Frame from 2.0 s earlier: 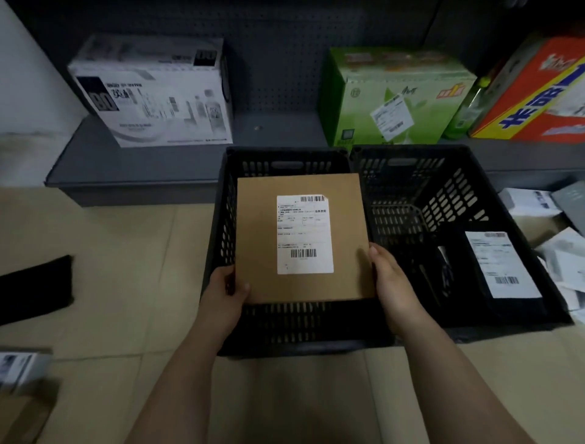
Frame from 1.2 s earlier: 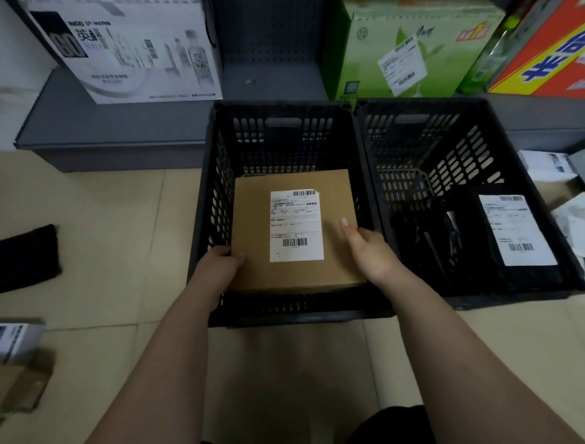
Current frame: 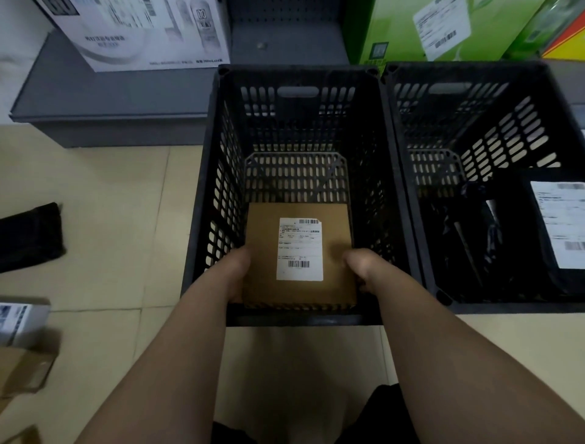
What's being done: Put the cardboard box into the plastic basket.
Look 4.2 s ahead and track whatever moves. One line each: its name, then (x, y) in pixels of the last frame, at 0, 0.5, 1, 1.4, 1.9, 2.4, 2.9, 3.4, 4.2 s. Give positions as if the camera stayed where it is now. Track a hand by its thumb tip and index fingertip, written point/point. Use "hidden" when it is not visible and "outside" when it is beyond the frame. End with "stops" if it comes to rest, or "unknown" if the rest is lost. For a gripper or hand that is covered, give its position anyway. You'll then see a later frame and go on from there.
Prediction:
left hand: (264, 241)/(278, 257) (263, 205)/(265, 205) (264, 45)/(273, 25) unknown
right hand: (346, 260)/(344, 263) (325, 226)/(328, 210) (463, 39)/(453, 26) unknown

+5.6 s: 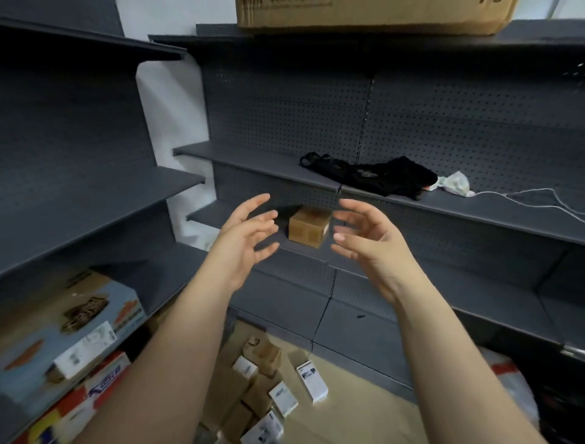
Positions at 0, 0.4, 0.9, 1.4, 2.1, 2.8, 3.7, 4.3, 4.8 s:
flat square cardboard box with label: (224, 395) (224, 395) (224, 395) (224, 395) (224, 395) (224, 395) (214, 390) (215, 386) (222, 388)
left hand: (270, 225)/(272, 195) (257, 256)/(255, 234) (207, 268)/(204, 250) (172, 270)/(168, 254) (198, 367)/(191, 356) (197, 401)/(194, 393) (199, 415)/(204, 415) (186, 394)/(179, 386) (190, 399)/(180, 384)
right hand: (334, 240)/(338, 203) (328, 253)/(324, 225) (266, 277)/(263, 255) (217, 270)/(214, 252) (237, 342)/(234, 329) (234, 378)/(230, 376) (240, 377)/(240, 376) (230, 361)/(229, 347) (226, 349)/(231, 343)

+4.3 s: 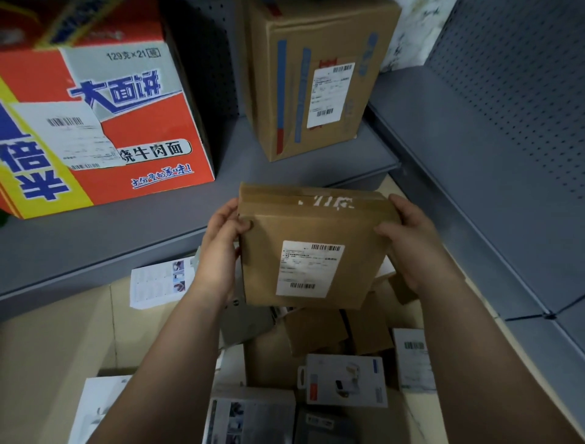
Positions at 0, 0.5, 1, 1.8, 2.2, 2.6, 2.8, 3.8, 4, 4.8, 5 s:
flat square cardboard box with label: (313, 252) (322, 265) (305, 247) (314, 171) (312, 178) (314, 139) outside hidden hidden hidden hidden
left hand: (246, 226)/(245, 201) (251, 242)/(248, 196) (223, 222)/(214, 199) (236, 211)/(233, 193) (214, 222)/(210, 206) (109, 155)/(144, 160) unknown
right hand: (376, 228)/(387, 196) (385, 191)/(400, 188) (374, 216)/(378, 189) (388, 208)/(390, 191) (407, 234)/(402, 199) (501, 237)/(472, 199) outside unknown

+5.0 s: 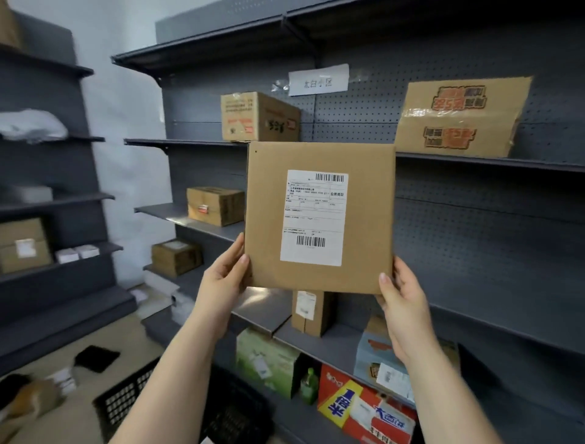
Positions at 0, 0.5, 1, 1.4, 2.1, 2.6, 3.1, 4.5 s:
flat square cardboard box with label: (319, 218) (134, 211) outside outside (16, 205) (81, 209) (93, 209) (157, 305)
left hand: (245, 256)/(244, 234) (46, 256)/(60, 234) outside outside outside (41, 247)/(34, 227) (63, 239)/(63, 223) (125, 319)/(138, 307)
right hand: (381, 275)/(389, 252) (228, 266)/(244, 244) (62, 287)/(92, 258) (38, 303)/(70, 273) (82, 243)/(94, 225) (123, 241)/(136, 228) (136, 245)/(142, 230) (156, 341)/(173, 331)

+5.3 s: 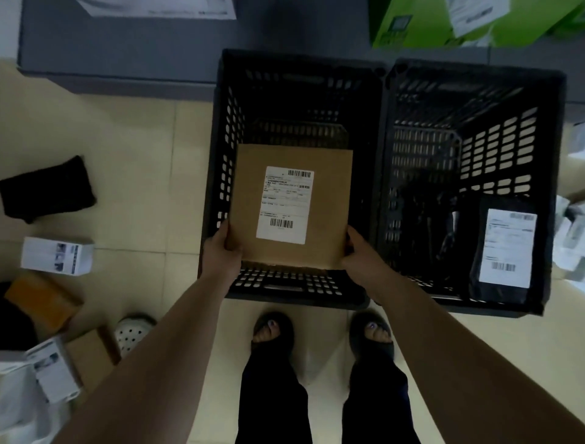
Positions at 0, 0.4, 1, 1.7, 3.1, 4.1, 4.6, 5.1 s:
flat square cardboard box with label: (290, 206) (293, 226) (284, 251) hidden hidden hidden hidden hidden
left hand: (236, 245)/(227, 218) (246, 256)/(241, 234) (211, 135)/(216, 77) unknown
right hand: (327, 262)/(339, 224) (318, 264)/(329, 254) (338, 167)/(350, 106) unknown

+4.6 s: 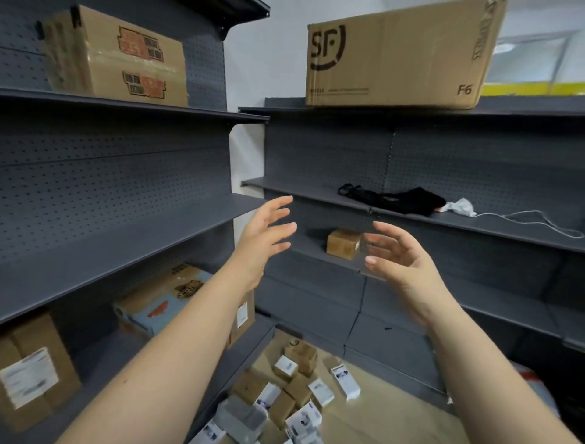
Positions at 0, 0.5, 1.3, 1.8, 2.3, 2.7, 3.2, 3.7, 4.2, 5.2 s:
gray product box: (240, 418) (240, 418) (240, 418) (240, 418) (240, 418) (240, 418) (242, 419) (238, 419) (245, 368) (257, 365)
left hand: (292, 224)/(292, 199) (292, 200)/(292, 184) (282, 211)/(277, 201) (276, 278)/(271, 271) (260, 358)/(255, 349) (252, 382)/(249, 374) (234, 407)/(237, 406) (229, 409)/(237, 414) (225, 372)/(234, 371) (252, 371)/(241, 361)
right hand: (367, 264)/(372, 225) (329, 219)/(338, 197) (313, 221)/(315, 210) (307, 275)/(307, 272) (277, 353)/(277, 344) (264, 381)/(263, 374) (262, 408)/(261, 405) (256, 407)/(255, 410) (258, 365)/(255, 362) (262, 349)/(262, 348)

